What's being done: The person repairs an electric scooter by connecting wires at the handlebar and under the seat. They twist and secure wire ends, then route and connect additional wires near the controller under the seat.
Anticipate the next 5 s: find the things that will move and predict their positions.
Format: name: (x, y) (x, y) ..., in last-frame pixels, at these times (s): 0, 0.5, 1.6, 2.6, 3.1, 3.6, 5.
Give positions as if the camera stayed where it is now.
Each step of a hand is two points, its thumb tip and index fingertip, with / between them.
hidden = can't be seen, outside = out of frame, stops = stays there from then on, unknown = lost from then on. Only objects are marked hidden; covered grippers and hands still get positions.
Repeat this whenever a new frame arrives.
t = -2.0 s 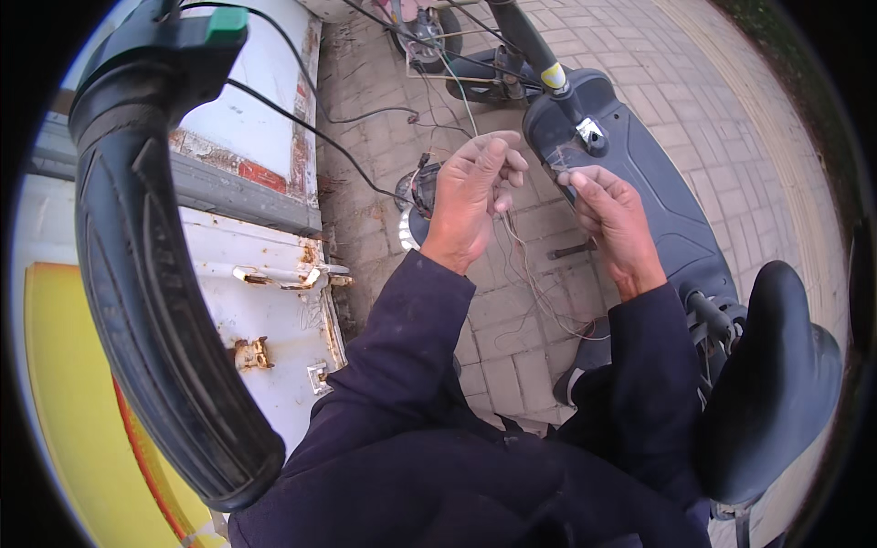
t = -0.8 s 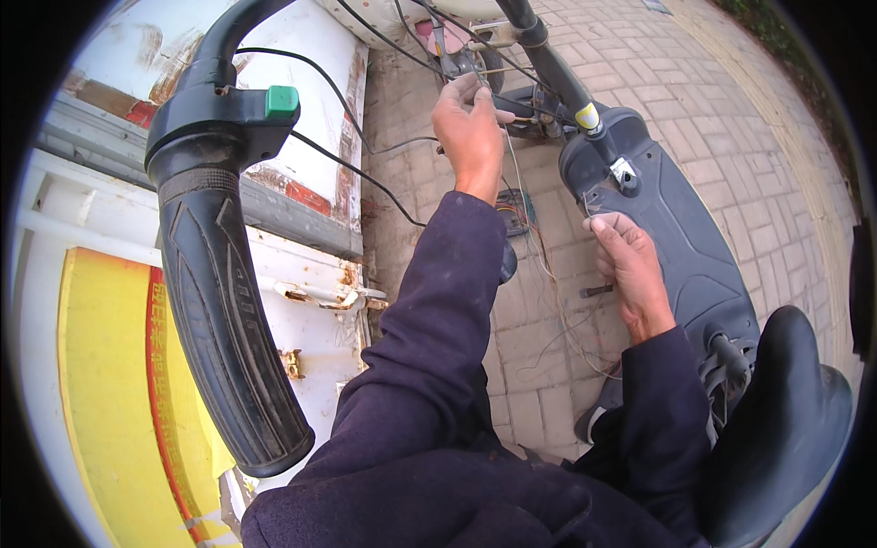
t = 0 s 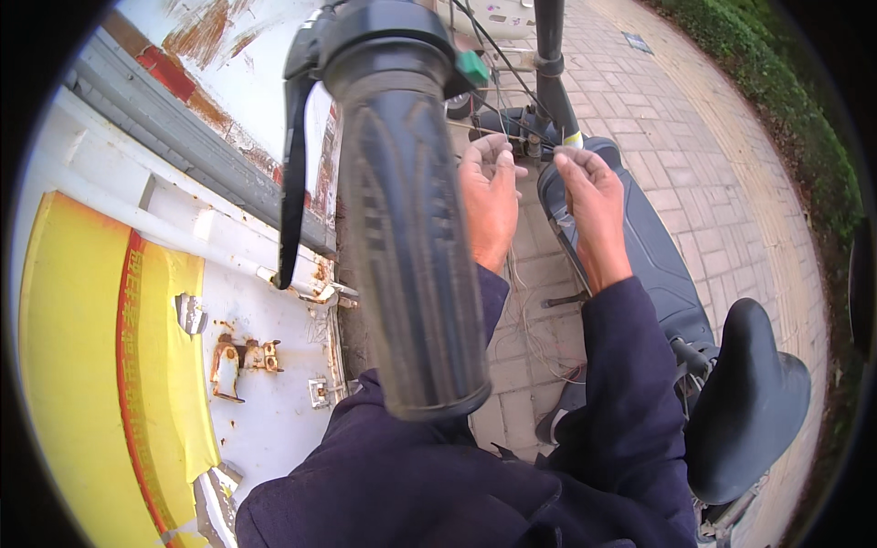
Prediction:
thin loose electrical wires: (518, 212) (534, 164) (536, 116) (534, 139) (532, 153) (529, 152) (528, 143)
left hand: (508, 157)/(505, 147) (528, 165)/(524, 152) (521, 121)/(521, 100) (474, 81)/(483, 70) (473, 72)/(481, 77) (515, 85)/(520, 81) (524, 85)/(527, 70)
right hand: (560, 156)/(557, 152) (522, 104)/(525, 107) (551, 97)/(540, 107) (509, 100)/(509, 96) (534, 98)/(541, 102) (529, 93)/(528, 101) (533, 80)/(529, 83)

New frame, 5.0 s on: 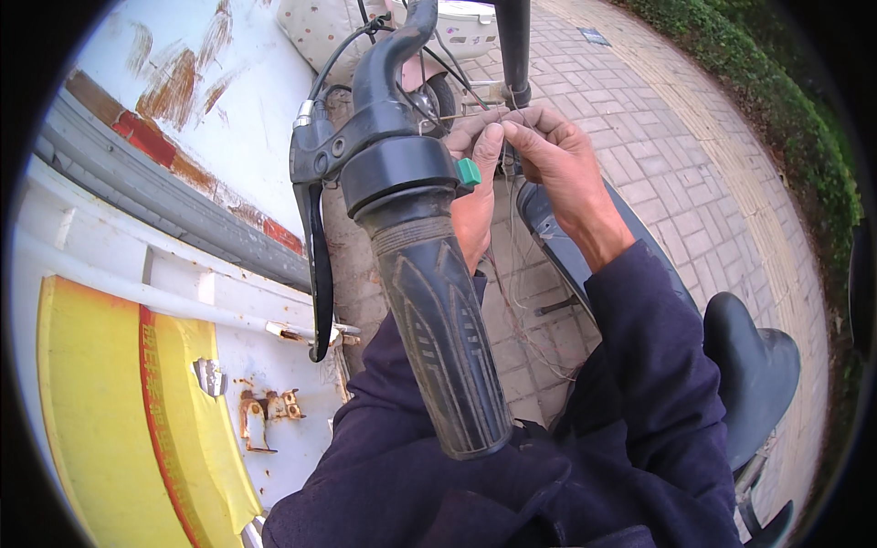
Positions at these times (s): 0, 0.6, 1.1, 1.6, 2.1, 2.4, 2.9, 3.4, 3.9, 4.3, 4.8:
thin loose electrical wires: (507, 185) (491, 192) (489, 203) (489, 203) (487, 207) (487, 206) (482, 212) (480, 216) (489, 220) (488, 226) (503, 223)
left hand: (498, 130)/(498, 112) (496, 132)/(491, 126) (504, 132)/(499, 122) (507, 134)/(503, 126) (502, 131)/(496, 125) (500, 131)/(495, 129) (491, 139)/(490, 143) (497, 141)/(493, 137) (499, 142)/(497, 132) stops
right hand: (506, 124)/(502, 125) (536, 122)/(528, 120) (523, 129)/(516, 128) (520, 134)/(516, 130) (519, 136)/(518, 136) (517, 139)/(517, 137) (514, 144)/(515, 137) (517, 113)/(514, 123) (515, 141)/(522, 135) (530, 138)/(535, 119) (523, 136)/(518, 136)

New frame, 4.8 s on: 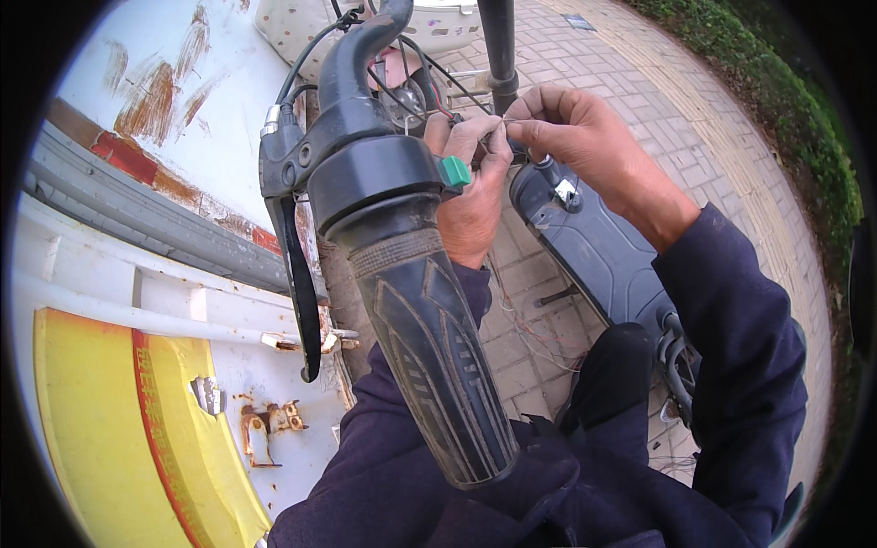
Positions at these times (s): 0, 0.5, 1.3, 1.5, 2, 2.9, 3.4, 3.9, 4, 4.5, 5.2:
left hand: (492, 131)/(492, 122) (493, 126)/(488, 123) (498, 135)/(493, 118) (501, 136)/(495, 118) (510, 134)/(507, 124) (507, 134)/(504, 121) (506, 129)/(500, 119) (511, 133)/(504, 122) (506, 132)/(501, 123) (499, 135)/(501, 114) (489, 134)/(483, 106)
right hand: (513, 126)/(508, 127) (508, 126)/(519, 122) (520, 123)/(518, 129) (517, 122)/(517, 127) (520, 125)/(521, 124) (519, 130)/(535, 126) (518, 107)/(514, 134) (511, 120)/(517, 139) (508, 119)/(519, 138) (537, 131)/(540, 118) (513, 130)/(522, 121)

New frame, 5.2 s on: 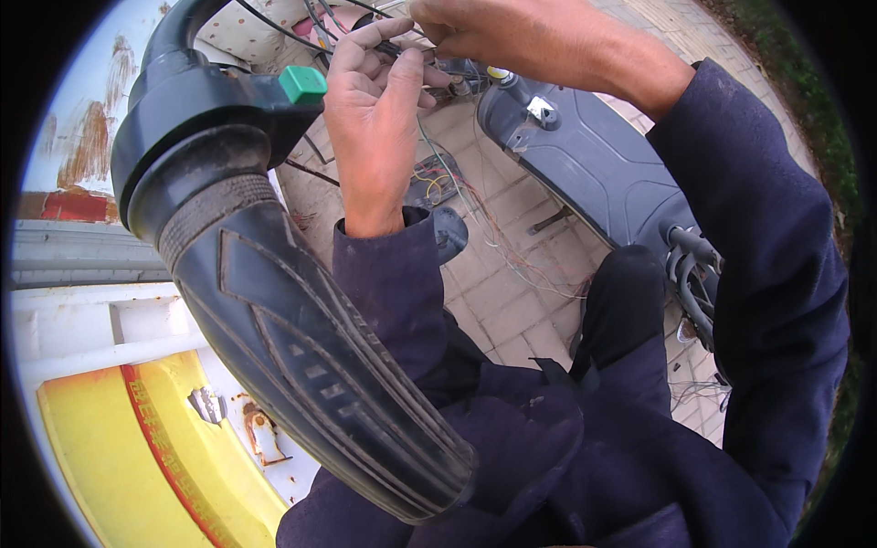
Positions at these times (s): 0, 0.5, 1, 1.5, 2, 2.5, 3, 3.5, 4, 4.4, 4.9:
thin loose electrical wires: (441, 158) (446, 148) (459, 121) (495, 102) (498, 110) (505, 127) (540, 130) (533, 155) (550, 166) (588, 225) (587, 238)
left hand: (418, 52)/(406, 24) (398, 60)/(381, 36) (415, 72)/(427, 59) (515, 137)/(535, 129) (529, 133)/(529, 122) (544, 146)/(546, 131) (559, 161)/(571, 149) (557, 161)/(571, 169) (583, 174)/(593, 187) (598, 174)/(597, 182) (600, 178)/(601, 188)
right hand: (444, 39)/(453, 27) (458, 41)/(470, 33) (432, 62)/(451, 60) (422, 5)/(441, 12) outside outside outside outside (420, 63)/(409, 36) (367, 140)/(365, 128) (367, 113)/(375, 120)

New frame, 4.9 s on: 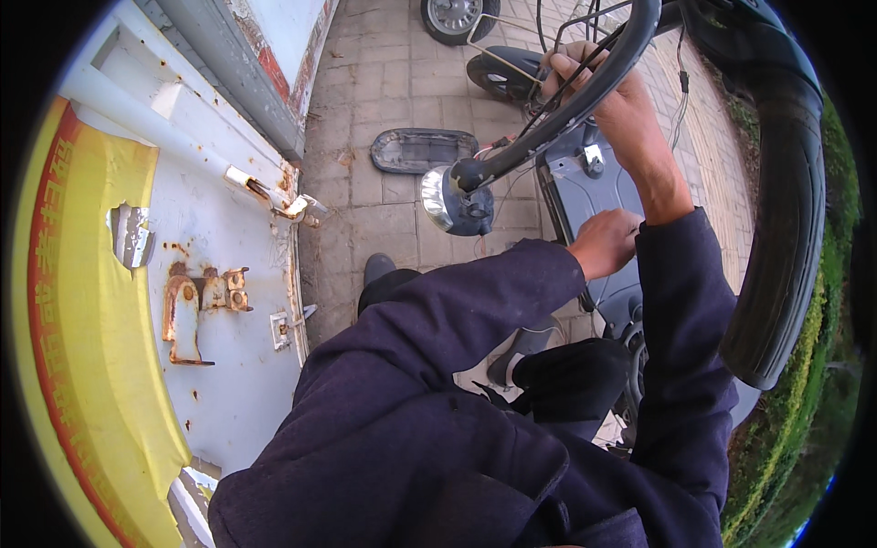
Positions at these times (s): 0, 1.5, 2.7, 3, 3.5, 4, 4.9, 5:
thin loose electrical wires: (603, 274) (616, 221) (628, 223) (627, 213) (622, 218) (629, 217) (555, 211) (527, 249)
left hand: (644, 235)/(633, 243) (622, 223)/(620, 239) (637, 231)/(632, 240) (632, 229)/(627, 244) (628, 237)/(619, 244) (632, 234)/(625, 234) (551, 182)/(557, 170) (514, 166)/(517, 149)
right hand: (559, 61)/(549, 71) outside (594, 11)/outside outside (602, 25)/(613, 2) (610, 9)/(617, 8) (668, 20)/(643, 22) (667, 19)/(641, 24)

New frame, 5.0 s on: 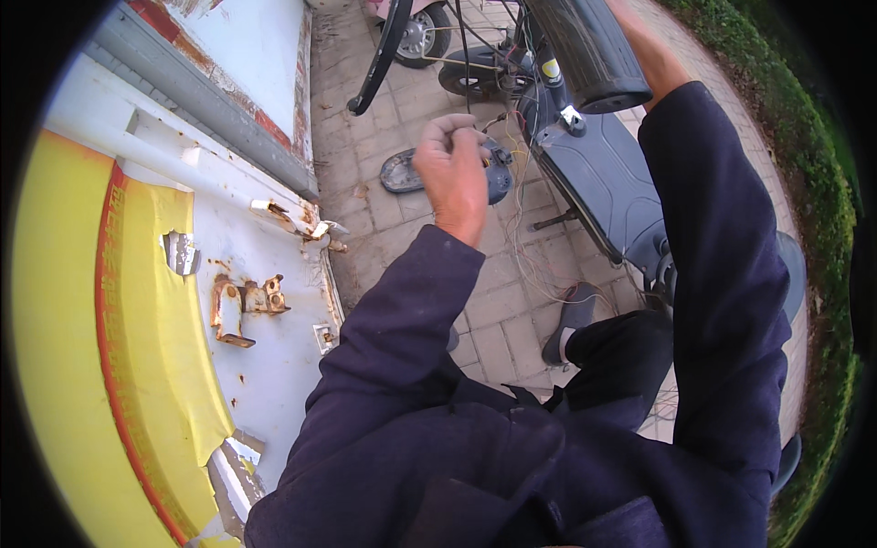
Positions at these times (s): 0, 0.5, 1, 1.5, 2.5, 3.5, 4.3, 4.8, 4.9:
black and chrome headlight: (488, 171) (473, 185) (471, 199) (463, 223) (487, 229) (500, 201) (507, 182) stops
left hand: (473, 133)/(472, 120) (470, 143)/(455, 122) (461, 149)/(479, 143) (457, 177)/(477, 168) (489, 188)/(510, 171) (501, 199)/(491, 193) (496, 181)/(482, 166) (503, 186)/(485, 169) (504, 181)/(482, 164)
right hand: outside outside outside (557, 76)/(551, 74) (492, 221)/(489, 214) (526, 173)/(518, 176) (540, 171)/(534, 168) stops

